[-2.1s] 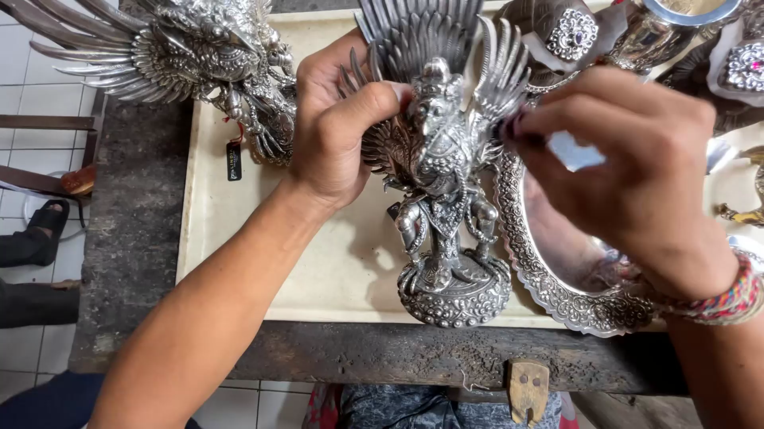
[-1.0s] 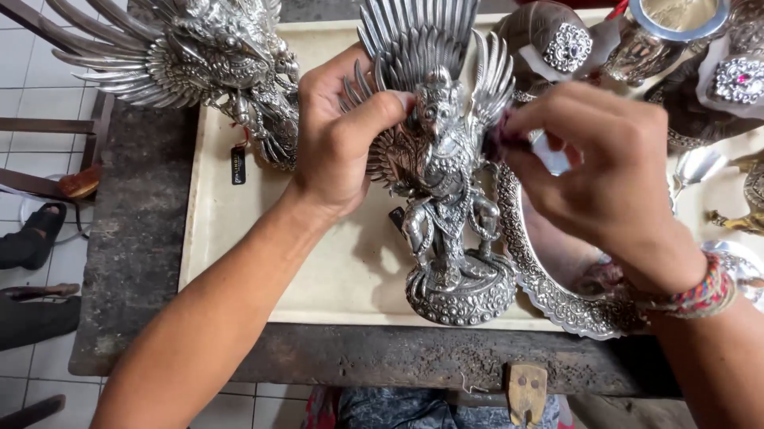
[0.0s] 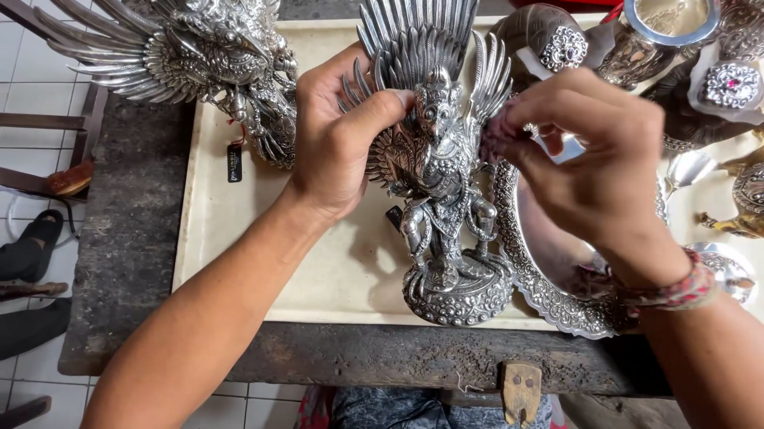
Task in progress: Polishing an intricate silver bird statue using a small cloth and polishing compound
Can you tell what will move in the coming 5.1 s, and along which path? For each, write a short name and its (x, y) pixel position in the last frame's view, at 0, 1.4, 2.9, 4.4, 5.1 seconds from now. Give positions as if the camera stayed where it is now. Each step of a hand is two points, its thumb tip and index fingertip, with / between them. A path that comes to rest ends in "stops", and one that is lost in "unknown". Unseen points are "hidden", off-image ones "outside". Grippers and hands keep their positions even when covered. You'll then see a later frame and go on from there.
silver winged bird statue: (442, 163) (448, 164) (465, 168) (463, 162) (458, 162)
small maroon polishing cloth: (497, 133) (502, 103) (549, 69) (528, 96) (521, 114)
left hand: (411, 94)/(390, 110) (420, 97)/(432, 64) (443, 105)/(454, 89) (433, 94)/(442, 81) (430, 93)/(443, 79)
right hand: (495, 123)/(500, 127) (491, 99)/(508, 113) (541, 45)/(553, 75) (540, 71)/(539, 90) (520, 105)/(533, 120)

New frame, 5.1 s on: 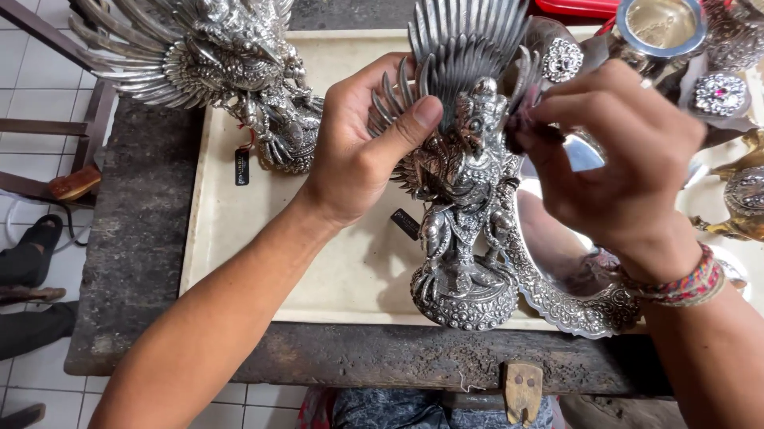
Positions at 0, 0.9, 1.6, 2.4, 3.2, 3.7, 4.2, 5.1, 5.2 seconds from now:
small maroon polishing cloth: (525, 122) (526, 121) (521, 134) (583, 65) (554, 89) (519, 117) (512, 142) (495, 194) (489, 197)
right hand: (524, 113)/(537, 128) (543, 101)/(542, 126) (524, 126)/(532, 144) (608, 56)/(594, 81) (575, 74)/(577, 104) (513, 99)/(518, 117) (509, 137)/(511, 147) (509, 214)/(480, 225) (502, 199)/(485, 216)

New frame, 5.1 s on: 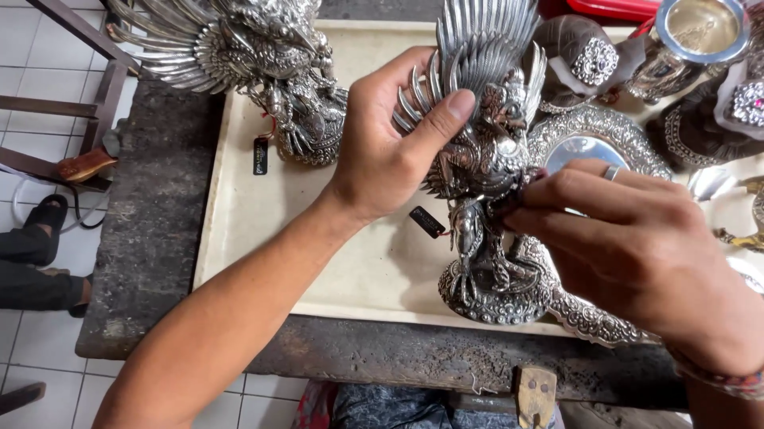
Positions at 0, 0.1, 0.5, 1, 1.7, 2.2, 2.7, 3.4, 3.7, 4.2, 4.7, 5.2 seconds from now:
silver winged bird statue: (487, 157) (486, 159) (484, 155) (477, 150) (470, 140) (476, 149) (497, 174) (505, 187) (528, 213) (524, 221) (495, 202) (497, 209)
small maroon polishing cloth: (521, 194) (515, 198) (501, 224) (489, 257) (510, 289) (529, 277) (551, 280) (484, 247) (482, 255) (478, 267) (475, 280) (498, 277)
left hand: (470, 94)/(475, 72) (469, 97)/(474, 79) (450, 90)/(446, 92) (442, 91)/(439, 92) (428, 80)/(428, 77) (441, 92)/(442, 83) (477, 154)/(477, 83) (489, 187)/(484, 115) (492, 216)/(520, 167) (537, 255)/(515, 153) (504, 205)/(501, 121) (510, 220)/(515, 139)
right hand: (534, 216)/(503, 226) (529, 200)/(510, 217) (506, 248)/(500, 245) (523, 279)/(492, 267) (526, 313)/(512, 294) (540, 289)/(521, 273) (577, 291)/(545, 273) (499, 274)/(485, 242) (518, 283)/(508, 281) (527, 270)/(501, 267) (486, 291)/(476, 276) (501, 259)/(490, 262)

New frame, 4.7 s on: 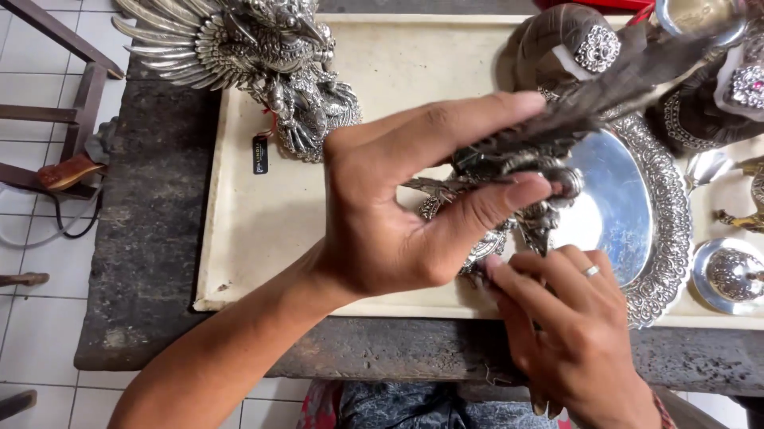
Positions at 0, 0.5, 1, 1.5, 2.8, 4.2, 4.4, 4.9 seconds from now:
silver winged bird statue: (525, 185) (526, 192) (530, 190) (522, 184) (511, 178) (522, 205) (518, 195) (508, 172)
small maroon polishing cloth: (487, 269) (511, 265) (538, 260) (568, 254) (565, 257) (497, 274) (490, 269) (520, 273)
left hand: (535, 187)/(529, 102) (541, 203)/(543, 120) (547, 208)/(557, 129) (529, 199)/(534, 112) (528, 201)/(536, 112) (545, 229)/(563, 147) (534, 212)/(546, 122) (530, 189)/(530, 105)
right hand: (499, 280)/(489, 265) (514, 248)/(502, 250) (533, 253)/(497, 245) (574, 256)/(577, 256) (567, 254)/(565, 251) (511, 278)/(561, 310) (519, 281)/(491, 250) (524, 273)/(538, 268)

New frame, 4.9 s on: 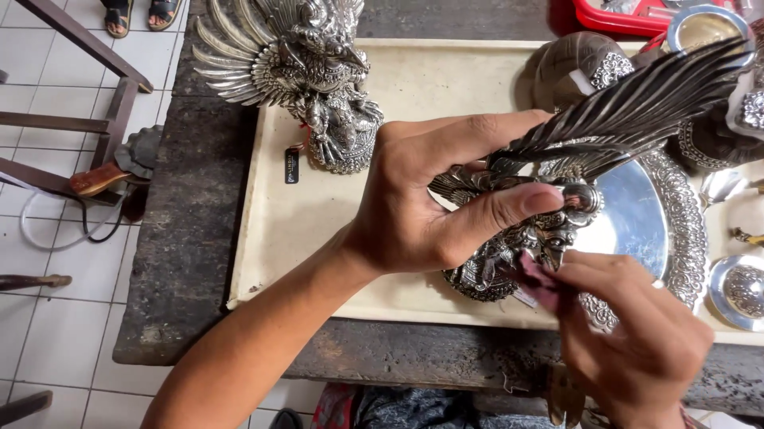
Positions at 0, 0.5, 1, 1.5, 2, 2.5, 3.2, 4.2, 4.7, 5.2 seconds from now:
silver winged bird statue: (531, 185) (540, 193) (533, 184) (529, 177) (527, 175) (524, 167) (536, 156) (524, 158) stops
small maroon polishing cloth: (537, 281) (522, 272) (629, 273) (556, 245) (532, 253) (487, 264) (469, 272) (529, 226) (550, 202) (554, 196)
left hand: (552, 200)/(551, 126) (555, 215)/(563, 136) (548, 204)/(551, 130) (543, 181)/(546, 121) (547, 181)/(549, 113) (533, 153)/(542, 101) (540, 162)/(543, 102) (526, 135)/(529, 102) (524, 130)/(527, 94) (519, 124)/(520, 91)
right hand: (541, 282)/(554, 277) (542, 270)/(560, 296) (639, 281)/(653, 279) (550, 238)/(551, 234) (532, 255)/(535, 262) (493, 272)/(485, 269) (483, 276)/(480, 284) (531, 240)/(539, 221) (544, 243)/(548, 217) (536, 233)/(553, 198)

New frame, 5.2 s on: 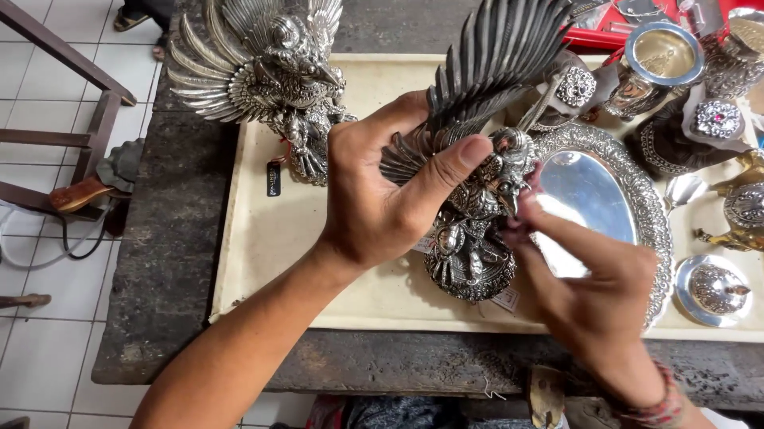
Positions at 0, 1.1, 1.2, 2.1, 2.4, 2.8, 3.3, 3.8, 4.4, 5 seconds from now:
small maroon polishing cloth: (525, 205) (510, 225) (510, 225) (522, 215) (511, 224) (531, 215) (525, 213) (508, 220) (513, 209) (501, 234)
left hand: (479, 142)/(482, 110) (471, 134)/(470, 114) (472, 132)/(470, 114) (470, 130)/(467, 122) (474, 131)/(464, 110) (473, 132)/(458, 122) (471, 129)/(457, 120) (471, 127)/(465, 113) (474, 129)/(472, 108) (471, 130)/(462, 124)
right hand: (510, 241)/(525, 208) (497, 227)/(508, 198) (493, 231)/(512, 213) (526, 218)/(509, 211) (508, 232)/(512, 209) (533, 209)/(516, 192) (545, 215)/(526, 191) (497, 238)/(506, 219) (513, 217)/(508, 221) (497, 241)/(513, 231)

